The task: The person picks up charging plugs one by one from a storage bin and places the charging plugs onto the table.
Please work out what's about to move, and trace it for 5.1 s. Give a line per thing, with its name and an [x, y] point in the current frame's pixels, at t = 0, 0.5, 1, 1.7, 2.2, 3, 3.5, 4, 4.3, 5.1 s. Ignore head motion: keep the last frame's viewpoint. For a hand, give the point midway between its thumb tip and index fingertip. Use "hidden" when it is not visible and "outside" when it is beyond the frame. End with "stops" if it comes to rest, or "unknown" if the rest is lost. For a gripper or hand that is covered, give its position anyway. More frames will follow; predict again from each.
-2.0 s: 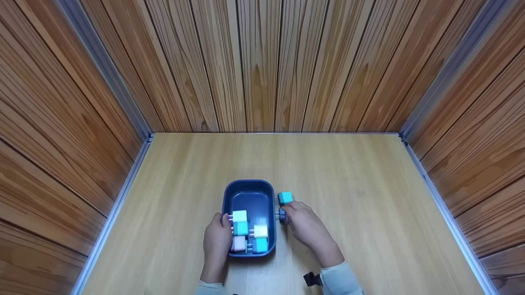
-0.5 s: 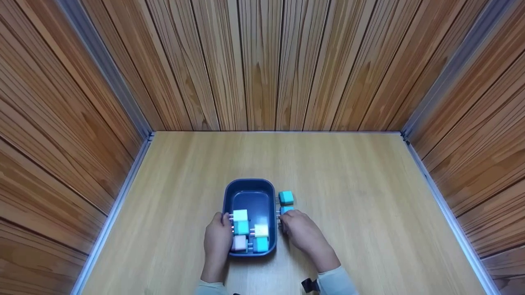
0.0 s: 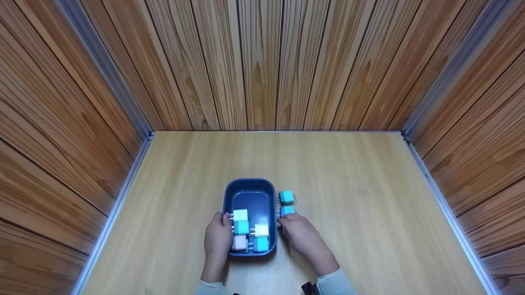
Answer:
right hand: [285, 225] [284, 224] [285, 224] [285, 224] [285, 224] [287, 222] [284, 217] [276, 218] [270, 221] [263, 227]

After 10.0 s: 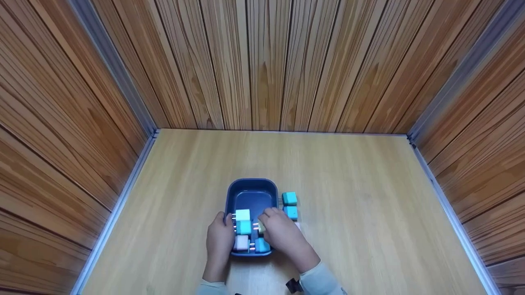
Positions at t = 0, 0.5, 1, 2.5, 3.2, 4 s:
pale yellow charging plug: [262, 227] [263, 226] [267, 228] [288, 231] [292, 234] [292, 239]
right hand: [265, 225] [267, 225] [270, 226] [291, 231] [294, 233] [294, 239]

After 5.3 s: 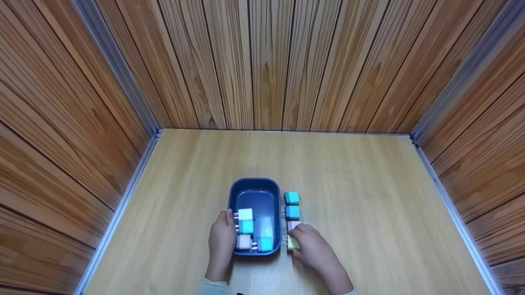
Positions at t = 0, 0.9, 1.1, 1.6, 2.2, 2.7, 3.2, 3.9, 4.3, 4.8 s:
right hand: [293, 242] [293, 241] [292, 240] [292, 240] [292, 238] [292, 237] [292, 236] [297, 230] [292, 227] [277, 230]

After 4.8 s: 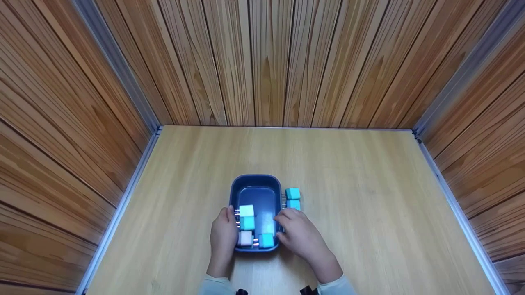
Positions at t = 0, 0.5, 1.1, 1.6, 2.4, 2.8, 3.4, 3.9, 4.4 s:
right hand: [279, 226] [264, 226] [259, 221] [256, 221] [255, 222] stops

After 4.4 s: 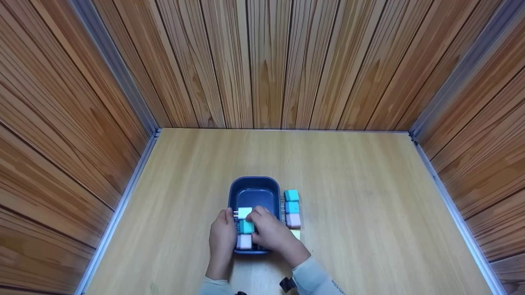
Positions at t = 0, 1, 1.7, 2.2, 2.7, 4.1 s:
teal charging plug: [247, 226] [262, 215] [288, 207] [296, 213] [305, 220] [314, 232]
right hand: [252, 227] [267, 215] [293, 208] [301, 214] [310, 221] [319, 233]

